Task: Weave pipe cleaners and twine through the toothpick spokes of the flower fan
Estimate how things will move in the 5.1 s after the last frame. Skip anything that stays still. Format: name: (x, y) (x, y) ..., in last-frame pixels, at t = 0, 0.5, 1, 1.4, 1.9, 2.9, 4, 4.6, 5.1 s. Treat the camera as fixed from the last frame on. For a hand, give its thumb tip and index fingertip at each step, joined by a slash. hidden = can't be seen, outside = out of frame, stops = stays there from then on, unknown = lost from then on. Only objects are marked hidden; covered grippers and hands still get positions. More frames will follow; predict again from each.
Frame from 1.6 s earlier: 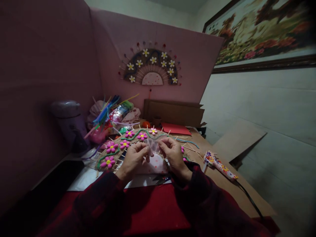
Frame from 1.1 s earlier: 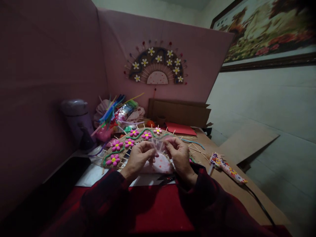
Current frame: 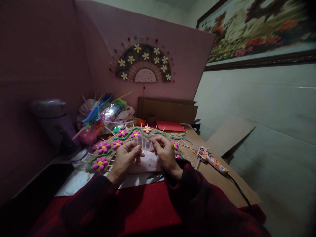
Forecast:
small clear plastic bag: (147, 143) (186, 127) hidden hidden hidden hidden hidden hidden hidden
left hand: (144, 144)/(140, 150) (142, 143)/(141, 146) (141, 144)/(141, 146) (143, 145)/(143, 149) (146, 148)/(145, 156) (145, 151)/(147, 159) (79, 153)/(83, 156) (93, 149)/(93, 152) (89, 149)/(93, 150)
right hand: (151, 139)/(152, 143) (188, 127)/(188, 129) (186, 124)/(185, 126) (187, 129)/(183, 137) (183, 136)/(181, 142) (184, 136)/(180, 139) (165, 155)/(166, 161) stops

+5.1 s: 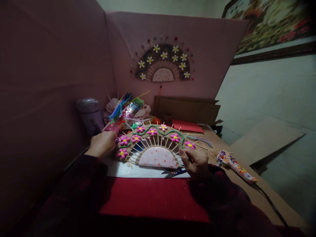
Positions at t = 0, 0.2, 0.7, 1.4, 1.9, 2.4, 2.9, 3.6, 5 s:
purple pipe cleaner: hidden hidden hidden (163, 124) (177, 139) (181, 140) (165, 189) (161, 167) hidden
left hand: (114, 140)/(116, 141) (114, 140)/(116, 141) (116, 141)/(115, 144) (158, 132)/(154, 137) (170, 146)/(170, 150) (173, 150)/(171, 153) (174, 161)/(172, 162) (174, 154)/(173, 158) unknown
right hand: (181, 151)/(181, 157) (180, 151)/(181, 158) (180, 151)/(181, 158) (174, 145)/(171, 148) (173, 137)/(170, 144) (178, 136)/(175, 143) (162, 172)/(163, 169) (177, 146)/(171, 145) (239, 127)/(242, 125)

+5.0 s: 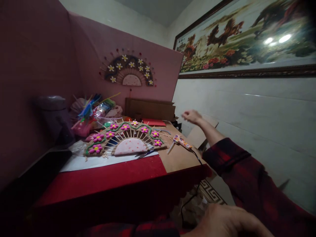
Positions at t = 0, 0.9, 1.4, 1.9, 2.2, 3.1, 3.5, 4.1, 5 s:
purple pipe cleaner: hidden (161, 143) (122, 104) (133, 98) (143, 119) (145, 124) (148, 130) (150, 137) (153, 136)
left hand: outside (152, 137)/(153, 140) (116, 102)/(116, 105) (122, 100)/(123, 101) (144, 126)/(142, 127) (141, 136)/(140, 136) (140, 137)/(139, 139) (142, 138)/(141, 141) (142, 137)/(141, 142)
right hand: (181, 118)/(183, 117) (176, 132)/(174, 130) unknown

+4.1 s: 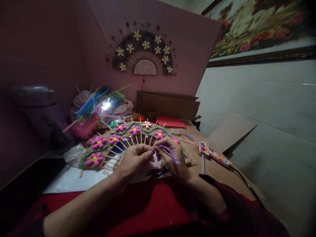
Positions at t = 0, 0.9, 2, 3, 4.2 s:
purple pipe cleaner: (168, 151) (174, 153) (169, 151) (163, 155) (172, 147)
left hand: (156, 152)/(154, 154) (156, 152)/(155, 158) (156, 150)/(153, 158) (150, 155)/(153, 158) (155, 152)/(151, 155)

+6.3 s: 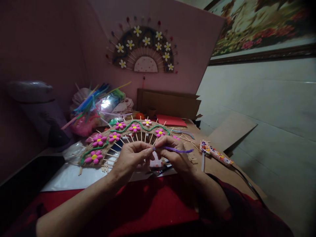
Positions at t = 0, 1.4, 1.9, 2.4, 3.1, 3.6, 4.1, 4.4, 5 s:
purple pipe cleaner: (174, 150) (170, 146) (173, 146) (169, 151) (171, 151) (171, 146) (171, 144) (173, 143) (175, 146)

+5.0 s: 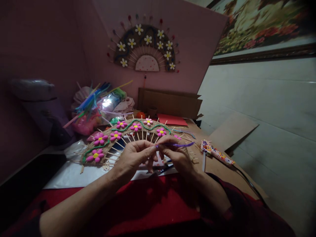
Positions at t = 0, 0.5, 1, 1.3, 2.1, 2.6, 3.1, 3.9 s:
purple pipe cleaner: (176, 145) (175, 148) (171, 154) (169, 161) (174, 154) (169, 147) (170, 145) (170, 145)

